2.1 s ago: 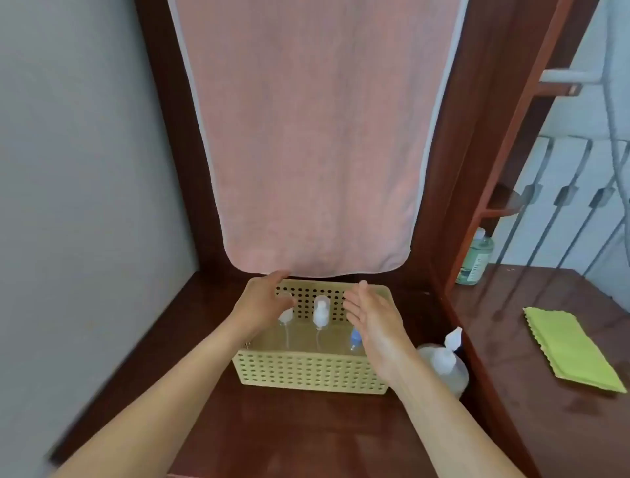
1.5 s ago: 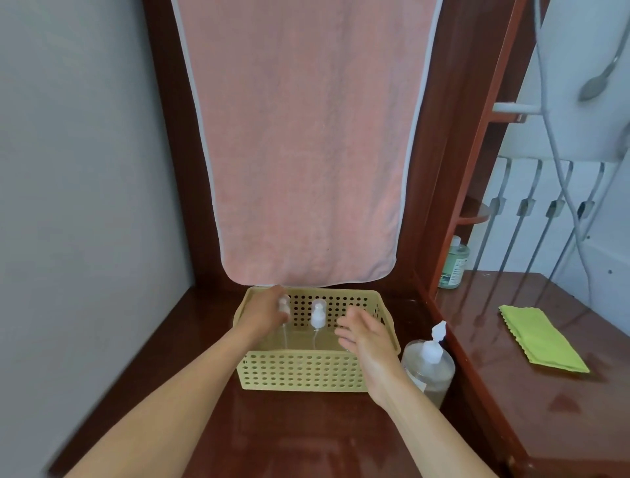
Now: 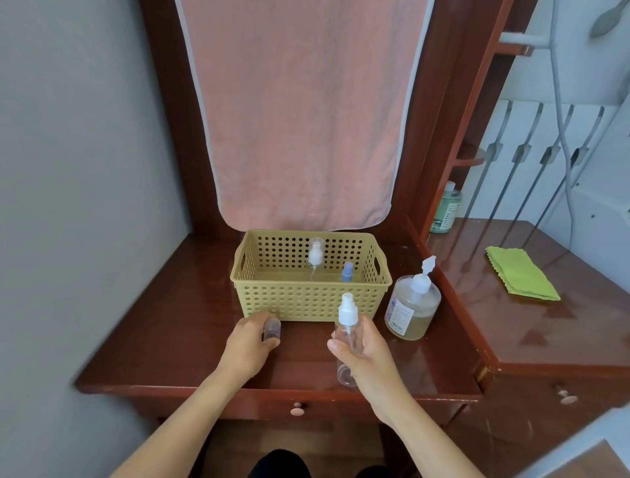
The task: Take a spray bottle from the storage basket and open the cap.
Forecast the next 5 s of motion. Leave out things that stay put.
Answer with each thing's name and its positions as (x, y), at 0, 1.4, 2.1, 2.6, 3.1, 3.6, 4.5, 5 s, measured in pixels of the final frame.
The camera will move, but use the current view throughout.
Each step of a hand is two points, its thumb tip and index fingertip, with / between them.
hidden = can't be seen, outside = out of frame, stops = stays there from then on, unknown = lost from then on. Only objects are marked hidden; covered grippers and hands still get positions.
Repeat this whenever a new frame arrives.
clear spray bottle body: (348, 354) (341, 352) (339, 349) (338, 346) (337, 346) (339, 339) (367, 347) (361, 341)
white spray head with dip tube: (348, 310) (340, 305) (337, 302) (338, 296) (334, 298) (334, 293) (323, 307) (316, 319)
left hand: (275, 336)/(274, 330) (343, 316)/(355, 302) (345, 316)/(350, 295) (346, 313)/(348, 300) (345, 313)/(340, 308) (345, 302)/(338, 298) (325, 309)/(317, 289) (303, 357)/(307, 339)
right hand: (326, 341)/(333, 325) (317, 346)/(321, 313) (316, 346)/(323, 307) (316, 342)/(320, 315) (317, 338)/(322, 313) (314, 333)/(323, 306) (349, 339)/(357, 314) (343, 336)/(353, 309)

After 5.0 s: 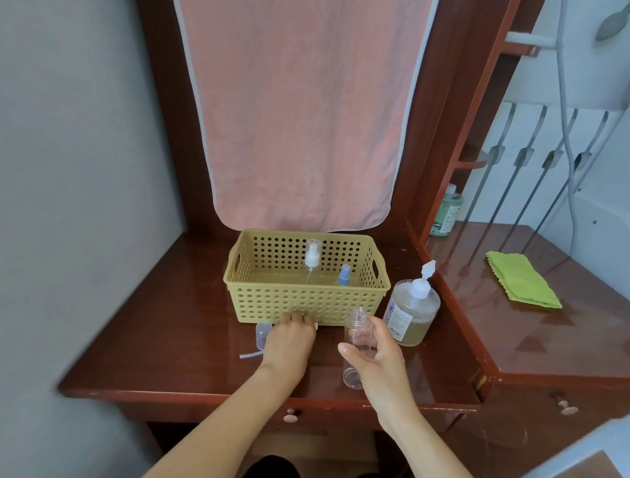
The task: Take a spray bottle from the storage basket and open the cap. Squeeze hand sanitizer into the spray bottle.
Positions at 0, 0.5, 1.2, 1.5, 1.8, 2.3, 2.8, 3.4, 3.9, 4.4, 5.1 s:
clear spray bottle body: (357, 348) (350, 345) (339, 333) (340, 333) (338, 333) (356, 316) (360, 314) stops
hand sanitizer pump bottle: (411, 312) (411, 312) (411, 312) (409, 315) (408, 330) (393, 337) (396, 339) stops
left hand: (297, 361)/(301, 343) (302, 364)/(305, 334) (346, 341)/(339, 307) (346, 344)/(340, 307) (345, 343)/(344, 308) (361, 327)/(366, 292) (369, 323)/(372, 284) (372, 327)/(373, 289) (374, 325)/(375, 287) stops
right hand: (339, 343)/(350, 314) (334, 342)/(344, 313) (419, 267)/(443, 275) (427, 267)/(430, 283) (428, 291)/(413, 292) (401, 284)/(388, 287) (399, 286)/(389, 291) (397, 289)/(390, 293) stops

